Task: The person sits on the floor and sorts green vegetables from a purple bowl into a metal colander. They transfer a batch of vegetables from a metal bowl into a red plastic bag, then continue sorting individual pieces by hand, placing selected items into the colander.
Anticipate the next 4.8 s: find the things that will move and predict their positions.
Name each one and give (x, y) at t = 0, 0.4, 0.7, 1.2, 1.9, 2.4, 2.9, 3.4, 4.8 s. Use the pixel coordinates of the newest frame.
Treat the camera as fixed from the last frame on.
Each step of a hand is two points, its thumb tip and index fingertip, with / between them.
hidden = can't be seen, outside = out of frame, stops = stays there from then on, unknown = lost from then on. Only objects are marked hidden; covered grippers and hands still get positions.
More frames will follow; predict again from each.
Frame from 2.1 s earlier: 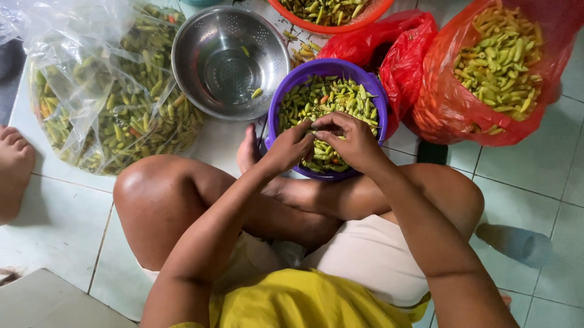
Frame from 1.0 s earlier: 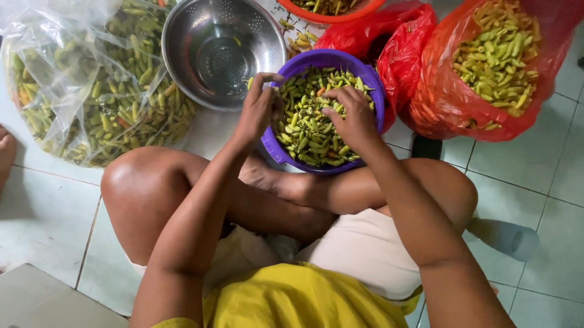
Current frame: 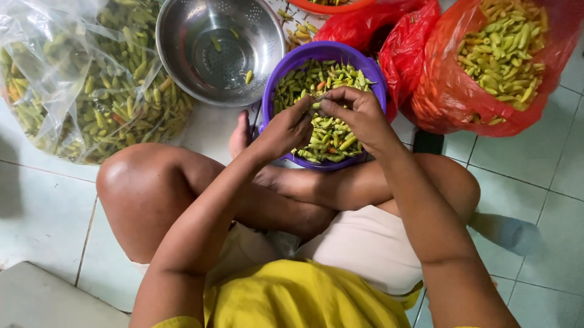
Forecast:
pale green chili: (316, 106) (305, 108) (267, 71) (248, 77) (248, 77) (248, 77) (248, 77) hidden hidden
pale green chili: hidden hidden hidden hidden (311, 108) (296, 99) (272, 83) (247, 67) hidden
pale green chili: hidden hidden hidden hidden hidden hidden hidden (309, 103) (247, 67)
left hand: (308, 117)/(318, 106) (295, 106)/(313, 108) (258, 75)/(271, 64) (274, 91)/(276, 64) (301, 113)/(313, 106) (297, 100)/(306, 99) (249, 80)/(240, 49) (310, 103)/(313, 105) (244, 71)/(247, 50)
right hand: (322, 103)/(321, 101) (334, 97)/(332, 81) (329, 117)/(325, 112) (334, 125)/(333, 119) (320, 106)/(319, 103) (335, 92)/(333, 83) (331, 101)/(332, 81) (319, 102)/(321, 94) (342, 100)/(342, 88)

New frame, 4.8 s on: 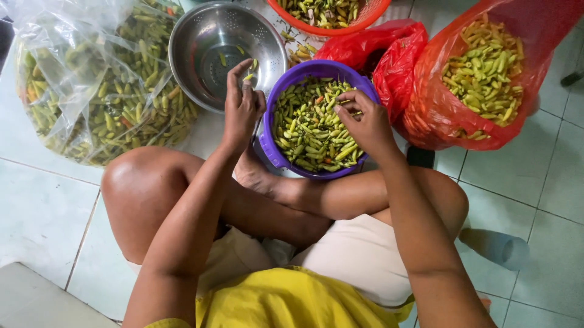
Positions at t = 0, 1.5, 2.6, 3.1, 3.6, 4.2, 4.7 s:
left hand: (246, 80)/(250, 61) (282, 94)/(284, 93) (309, 117)/(308, 114) (308, 117)/(308, 116) (308, 119)/(304, 115) (308, 133)/(304, 122) (308, 138)/(312, 123)
right hand: (339, 110)/(339, 99) (328, 120)/(328, 101) (320, 111)/(322, 107) (325, 108)/(323, 113) (329, 103)/(330, 106) (316, 116)/(316, 114) (318, 118)/(319, 113)

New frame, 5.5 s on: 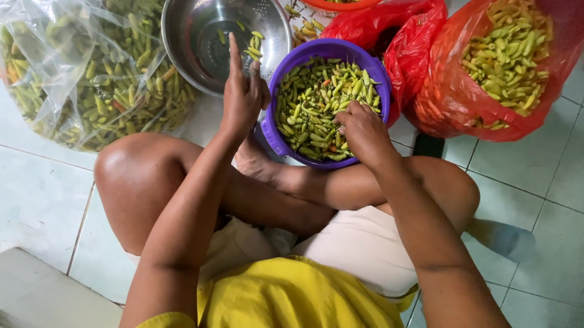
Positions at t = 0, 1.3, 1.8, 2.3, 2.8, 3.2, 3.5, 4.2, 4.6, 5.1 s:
pale green chili: hidden hidden (326, 106) (305, 103) (258, 60) hidden hidden hidden hidden hidden
slender green chili: hidden hidden hidden hidden hidden (315, 109) (306, 110) (268, 79) (253, 74) (239, 69)
left hand: (256, 66)/(226, 37) (281, 80)/(290, 70) (309, 100)/(311, 80) (310, 106)/(310, 102) (256, 68)/(257, 60) (290, 105)/(293, 76) (304, 118)/(307, 108) (269, 87)/(272, 78) (252, 83)/(251, 67) (284, 105)/(283, 69)
right hand: (344, 132)/(341, 126) (344, 127)/(339, 109) (332, 103)/(335, 96) (335, 94)/(336, 97) (314, 137)/(310, 129) (327, 114)/(326, 109) (322, 111)/(321, 107) (318, 126)/(315, 123) (317, 136)/(317, 129) (335, 121)/(333, 100)

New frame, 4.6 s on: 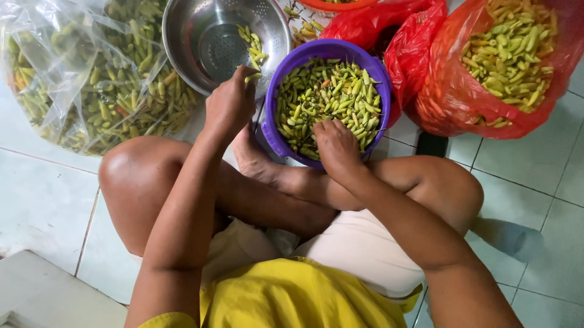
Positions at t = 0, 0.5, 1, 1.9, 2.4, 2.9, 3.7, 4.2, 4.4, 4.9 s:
slender green chili: (253, 77) (237, 73) stops
handful of green chilies: hidden hidden (314, 114) (313, 115) (303, 116) (310, 123) (308, 123) (307, 132) hidden hidden
left hand: (252, 86)/(251, 70) (284, 108)/(283, 71) (309, 125)/(312, 115) (307, 123)/(313, 116) (299, 124)/(307, 112) (306, 126)/(310, 119) (313, 119)/(315, 129) (315, 132)/(318, 124) (251, 104)/(304, 115) (304, 111)/(312, 122)
right hand: (318, 137)/(318, 130) (334, 122)/(333, 101) (326, 109)/(328, 104) (324, 109)/(323, 115) (337, 151)/(337, 143) (333, 127)/(332, 127) (342, 113)/(337, 120) (317, 131)/(316, 117) (324, 139)/(321, 122) (507, 58)/(520, 48)

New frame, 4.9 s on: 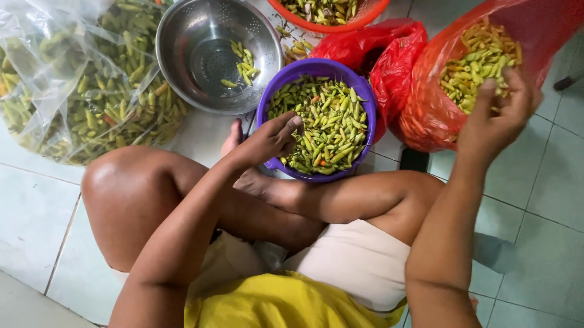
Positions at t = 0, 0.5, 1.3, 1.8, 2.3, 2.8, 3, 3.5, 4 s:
handful of green chilies: hidden hidden (292, 134) (296, 128) (293, 124) (284, 128) (282, 128) (282, 126) (277, 118)
left hand: (295, 122)/(302, 133) (290, 126)/(296, 128) (292, 131)/(291, 133) (293, 128)/(295, 134) (287, 129)/(293, 129) (281, 129)/(286, 127) (281, 128)/(284, 127) (281, 125)/(281, 126) (277, 122)/(277, 120)
right hand: (484, 80)/(495, 71) (319, 118)/(309, 113) (321, 124)/(311, 118) (307, 128)/(310, 124) (304, 119)/(303, 120) (306, 128)/(306, 110) (295, 138)/(295, 132) (296, 133)/(292, 127) (307, 131)/(302, 120)

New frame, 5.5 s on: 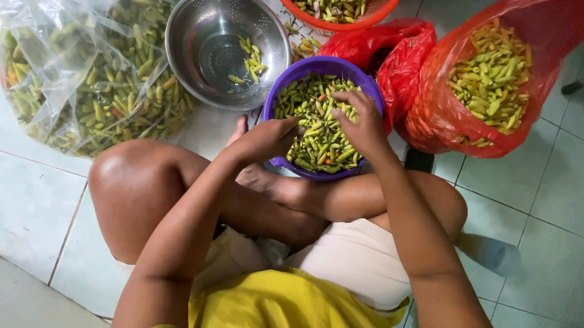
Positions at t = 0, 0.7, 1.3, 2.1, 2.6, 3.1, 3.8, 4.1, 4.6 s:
handful of green chilies: (299, 127) (304, 127) (292, 113) (297, 115) (292, 105) (307, 116) (307, 135) (271, 87) (260, 65)
left hand: (295, 135)/(299, 126) (298, 127)/(296, 117) (295, 115)/(285, 111) (300, 112)/(299, 123) (293, 101)/(299, 109) (310, 121)/(309, 132) (309, 142)/(308, 151) (270, 83)/(279, 88) (229, 60)/(222, 51)
right hand: (333, 112)/(334, 99) (320, 124)/(319, 122) (307, 124)/(311, 124) (323, 116)/(320, 120) (298, 141)/(297, 133) (319, 115)/(324, 110) (325, 118)/(325, 112) (332, 122)/(329, 115) (320, 122)/(319, 116)

